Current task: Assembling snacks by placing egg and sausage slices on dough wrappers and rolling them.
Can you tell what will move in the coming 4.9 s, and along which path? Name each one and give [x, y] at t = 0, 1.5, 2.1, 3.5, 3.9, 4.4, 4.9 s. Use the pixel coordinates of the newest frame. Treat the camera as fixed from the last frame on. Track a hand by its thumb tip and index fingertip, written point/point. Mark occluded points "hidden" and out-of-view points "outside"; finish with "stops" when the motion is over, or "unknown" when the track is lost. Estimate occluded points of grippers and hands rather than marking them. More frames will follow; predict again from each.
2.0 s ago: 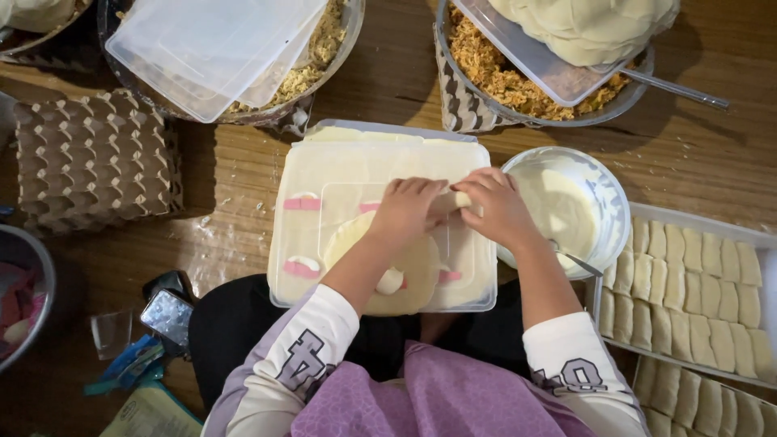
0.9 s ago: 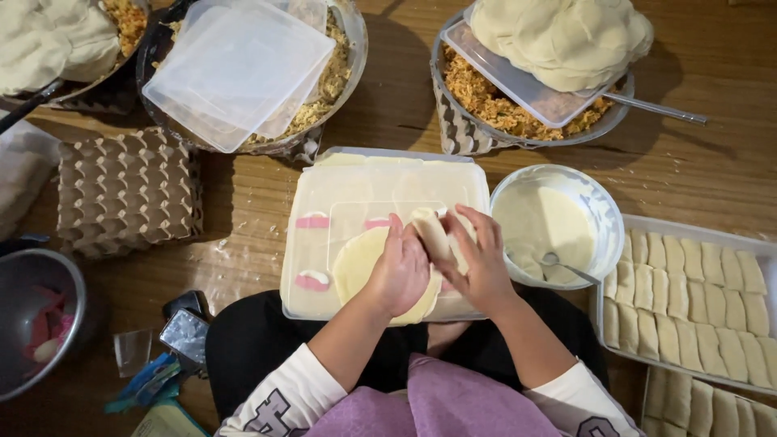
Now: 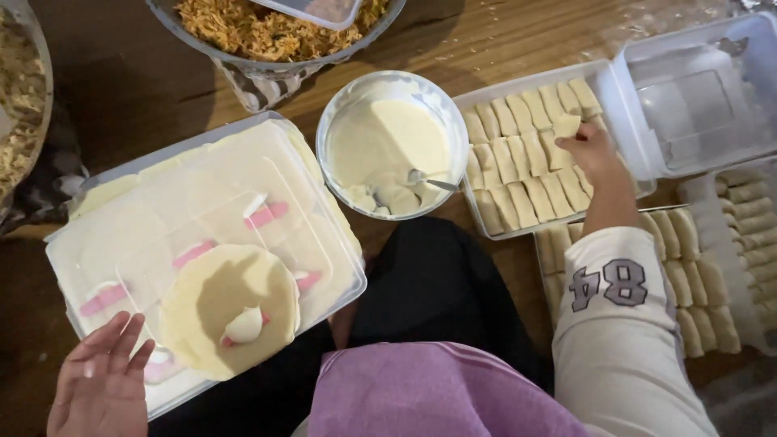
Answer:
dough wrapper with egg and sausage filling: [233, 311] [209, 312] [219, 306] [190, 334] [188, 333] [191, 332] [209, 311]
metal spoon: [431, 182] [431, 182] [416, 187] [191, 377] [200, 340] [385, 223] [327, 265]
left hand: [86, 379]/[107, 348] [192, 367]/[183, 366] [205, 364]/[194, 357] [194, 415]/[192, 416] [192, 418]/[192, 411] [187, 407]/[183, 405] [193, 376]/[184, 372]
right hand: [559, 140]/[569, 141] [214, 359]/[203, 353] [395, 175]/[406, 165] [220, 370]/[225, 371] [263, 327]/[243, 323] [408, 213]/[425, 202] [246, 321]/[236, 311]

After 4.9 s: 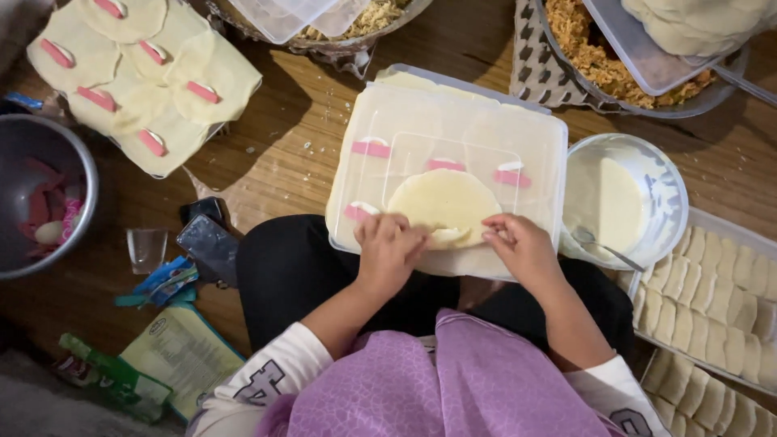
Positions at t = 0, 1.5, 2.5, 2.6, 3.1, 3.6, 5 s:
left hand: [431, 244]/[424, 237] [434, 260]/[438, 240] [445, 258]/[453, 237] [444, 258]/[452, 234] [436, 251]/[434, 229] [439, 261]/[449, 232] [430, 252]/[434, 227]
right hand: [483, 238]/[482, 225] [468, 237]/[469, 230] [462, 194]/[473, 195] [465, 191]/[474, 192] [448, 249]/[450, 224] [462, 200]/[469, 198] [457, 258]/[463, 233]

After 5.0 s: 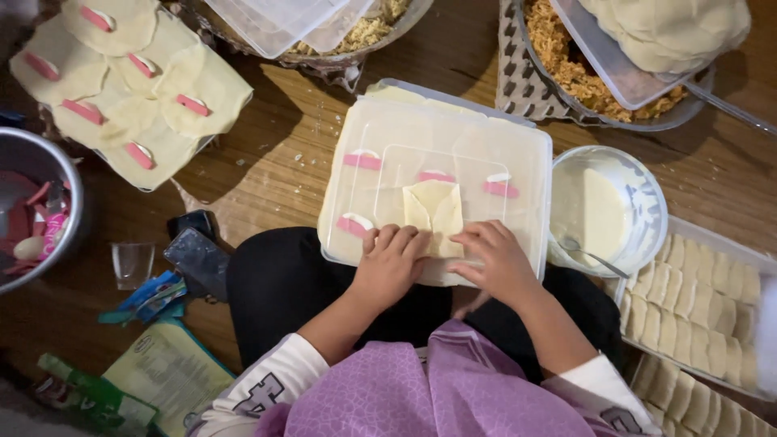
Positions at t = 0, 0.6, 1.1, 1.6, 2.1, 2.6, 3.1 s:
dough wrapper with egg and sausage filling: [432, 217] [430, 210] [434, 196] [438, 197] [437, 172] [450, 198] [513, 200]
left hand: [423, 261]/[427, 237] [419, 231]/[415, 216] [408, 210]/[411, 192] [414, 212]/[414, 193] [420, 182]/[424, 161] [458, 199]/[465, 177] [461, 207]/[498, 191]
right hand: [450, 267]/[455, 242] [448, 231]/[451, 222] [456, 205]/[453, 197] [453, 210]/[446, 191] [455, 188]/[446, 162] [444, 259]/[464, 180] [529, 218]/[518, 184]

